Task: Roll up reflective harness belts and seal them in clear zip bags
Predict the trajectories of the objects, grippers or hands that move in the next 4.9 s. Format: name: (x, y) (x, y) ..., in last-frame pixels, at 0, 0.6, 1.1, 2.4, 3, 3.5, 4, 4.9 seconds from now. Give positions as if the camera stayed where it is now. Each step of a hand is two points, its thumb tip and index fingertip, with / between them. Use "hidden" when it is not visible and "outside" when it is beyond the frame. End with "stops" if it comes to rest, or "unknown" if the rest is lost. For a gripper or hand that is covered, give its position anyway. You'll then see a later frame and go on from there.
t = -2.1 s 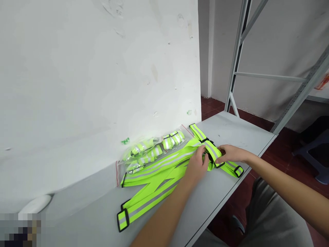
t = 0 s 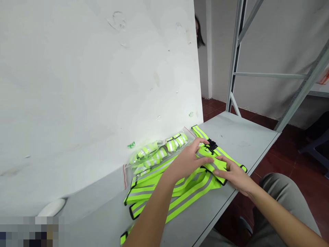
neon green reflective harness belt: (193, 180) (197, 177) (202, 177) hidden (183, 179) (185, 181) (183, 184) (179, 204)
left hand: (213, 158)/(207, 145) (210, 153)/(203, 138) (208, 187)/(196, 164) (100, 219)/(93, 208) (133, 212)/(129, 190) (200, 177)/(201, 168) (191, 170)/(197, 176) (177, 188)/(174, 203)
right hand: (214, 171)/(213, 162) (220, 165)/(215, 161) (220, 170)/(222, 162) unknown

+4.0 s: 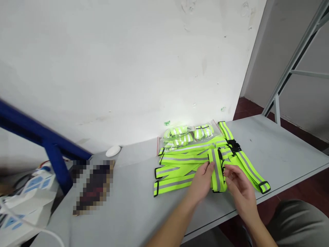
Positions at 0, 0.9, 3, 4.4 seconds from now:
neon green reflective harness belt: (206, 170) (204, 185) (184, 172) (192, 175)
left hand: (216, 162)/(219, 169) (206, 172)/(199, 183) unknown
right hand: (227, 178)/(224, 168) (228, 187)/(219, 161) (209, 168)/(208, 154) (213, 204)/(205, 201)

